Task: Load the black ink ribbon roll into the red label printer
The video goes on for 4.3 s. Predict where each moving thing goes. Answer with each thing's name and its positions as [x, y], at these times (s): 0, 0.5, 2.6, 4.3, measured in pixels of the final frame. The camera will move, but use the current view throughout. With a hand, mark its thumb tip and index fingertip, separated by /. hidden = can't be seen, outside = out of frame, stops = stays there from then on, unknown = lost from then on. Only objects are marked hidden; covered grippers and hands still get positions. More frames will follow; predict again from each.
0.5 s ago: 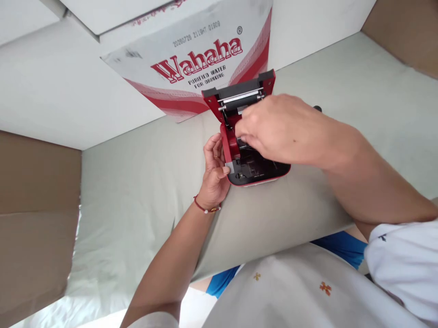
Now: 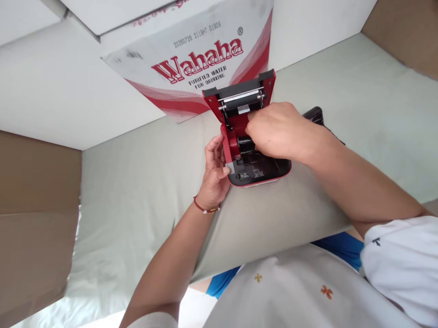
black ribbon roll, thin white end: [314, 117] [314, 117] [250, 152] [254, 167]
left hand: [228, 170]/[219, 137] [228, 171]/[218, 137] [224, 168]/[218, 142] [259, 184]/[278, 179]

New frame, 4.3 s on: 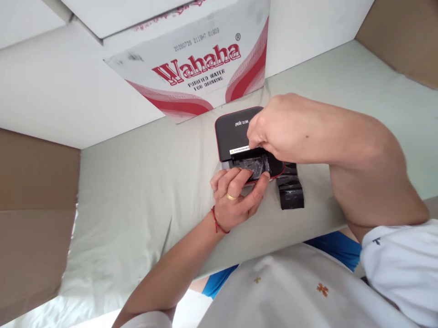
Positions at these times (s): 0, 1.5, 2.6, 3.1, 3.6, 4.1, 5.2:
black ribbon roll, thick white end: [290, 182] [290, 182] [290, 182] [290, 182] [292, 145] [249, 145] [249, 164]
black ribbon roll, thin white end: [250, 167] [250, 167] [246, 138] [306, 138] [305, 131] stops
left hand: [255, 184]/[273, 178] [228, 168]/[206, 128] [225, 168]/[216, 133] [225, 166]/[217, 135] [224, 168]/[216, 135] [223, 168]/[216, 135] [247, 187]/[263, 183]
right hand: [277, 138]/[272, 153] [252, 174]/[261, 181] [262, 137]/[252, 134] [292, 133]/[295, 128] [298, 138]/[295, 135] [248, 138]/[242, 139] [240, 106]/[234, 102]

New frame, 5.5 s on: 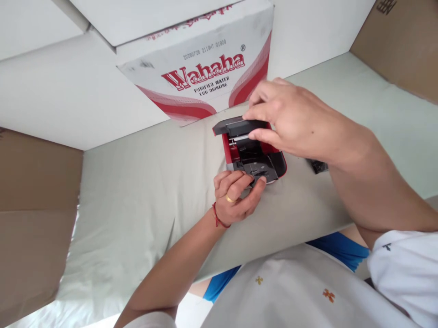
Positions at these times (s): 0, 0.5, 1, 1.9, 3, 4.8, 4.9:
black ribbon roll, thick white end: [249, 153] [249, 153] [249, 153] [249, 153] [249, 153] [316, 108] [336, 124]
black ribbon roll, thin white end: [317, 165] [317, 165] [317, 165] [317, 165] [312, 158] [305, 164] [305, 164]
left hand: [254, 186]/[268, 184] [254, 184]/[268, 184] [231, 167]/[225, 144] [231, 170]/[202, 131] [230, 168]/[222, 134] [232, 165]/[226, 134] [231, 164]/[226, 134]
right hand: [253, 130]/[243, 128] [277, 156]/[259, 161] [266, 167]/[252, 175] [267, 197]/[251, 199] [310, 152]/[307, 151] [313, 118]/[308, 106] [336, 125]/[333, 118]

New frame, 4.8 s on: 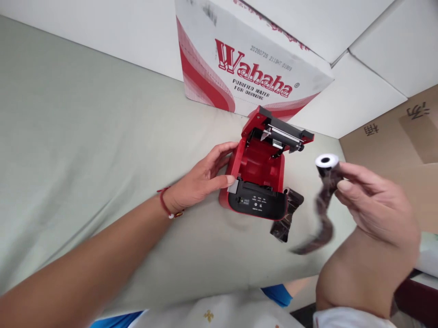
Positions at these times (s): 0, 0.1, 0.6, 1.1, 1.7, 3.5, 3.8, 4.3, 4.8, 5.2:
red and black label printer: [259, 175] [259, 175] [257, 174] [253, 173] [250, 173] [253, 170] [255, 172] stops
black ribbon roll, thick white end: [328, 175] [325, 191] [310, 218] [312, 200] stops
black ribbon roll, thin white end: [289, 210] [289, 210] [289, 210] [296, 180] [260, 172] [256, 198] stops
right hand: [325, 182]/[318, 167] [327, 192]/[322, 184] [295, 198]/[292, 189] [296, 190]/[289, 176] [259, 162]/[251, 150] [295, 156]/[284, 135] [289, 183]/[277, 161] [274, 195]/[264, 180] [267, 219]/[258, 205] [269, 212]/[259, 204]

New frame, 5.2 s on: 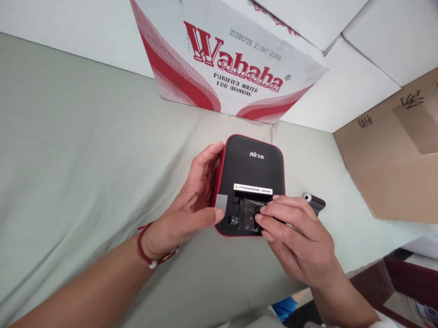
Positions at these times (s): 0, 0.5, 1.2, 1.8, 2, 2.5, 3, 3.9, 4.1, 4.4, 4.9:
black ribbon roll, thick white end: [314, 203] [314, 203] [314, 203] [314, 203] [314, 203] [314, 203] [311, 222] [256, 165] [253, 165] [248, 183] [248, 183]
black ribbon roll, thin white end: [249, 215] [249, 215] [249, 215] [257, 178] [347, 188] [273, 250] stops
left hand: [230, 215]/[225, 144] [227, 202]/[231, 149] [229, 199]/[224, 157] [229, 200]/[225, 158] [228, 198]/[224, 158] [227, 200]/[224, 158] [225, 196]/[224, 158] [256, 249]/[274, 263] [250, 235]/[268, 251] [248, 227]/[266, 245] [248, 229]/[262, 246]
right hand: [268, 229]/[255, 223] [270, 230]/[256, 224] [282, 196]/[271, 192] [266, 185]/[257, 176] [338, 200]/[328, 177] [318, 196]/[313, 186] [320, 220]/[311, 208] [262, 169]/[252, 158] [259, 168]/[249, 156] [256, 167]/[243, 159] [288, 180]/[271, 156]

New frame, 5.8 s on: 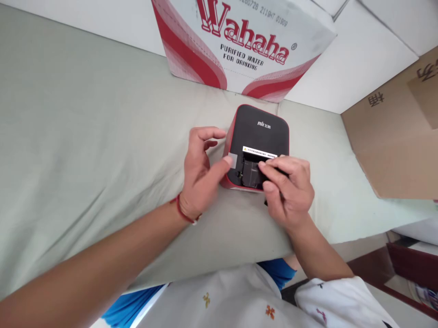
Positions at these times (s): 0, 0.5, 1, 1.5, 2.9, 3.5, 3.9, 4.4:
black ribbon roll, thick white end: [253, 173] [253, 173] [253, 173] [256, 148] [295, 199] stops
black ribbon roll, thin white end: [274, 196] [274, 196] [274, 196] [274, 196] [274, 196] [319, 178] [266, 147] [256, 150]
left hand: [231, 162]/[225, 137] [232, 168]/[221, 104] [238, 163]/[237, 119] [237, 163]/[236, 121] [240, 161]/[242, 131] [235, 170]/[233, 128] [249, 203]/[269, 195] [255, 186]/[265, 190]
right hand: [268, 183]/[253, 166] [256, 193]/[246, 180] [275, 156]/[262, 155] [262, 148]/[259, 144] [305, 173]/[303, 169] [320, 194]/[309, 176] [271, 147]/[265, 135] [269, 143]/[262, 136]

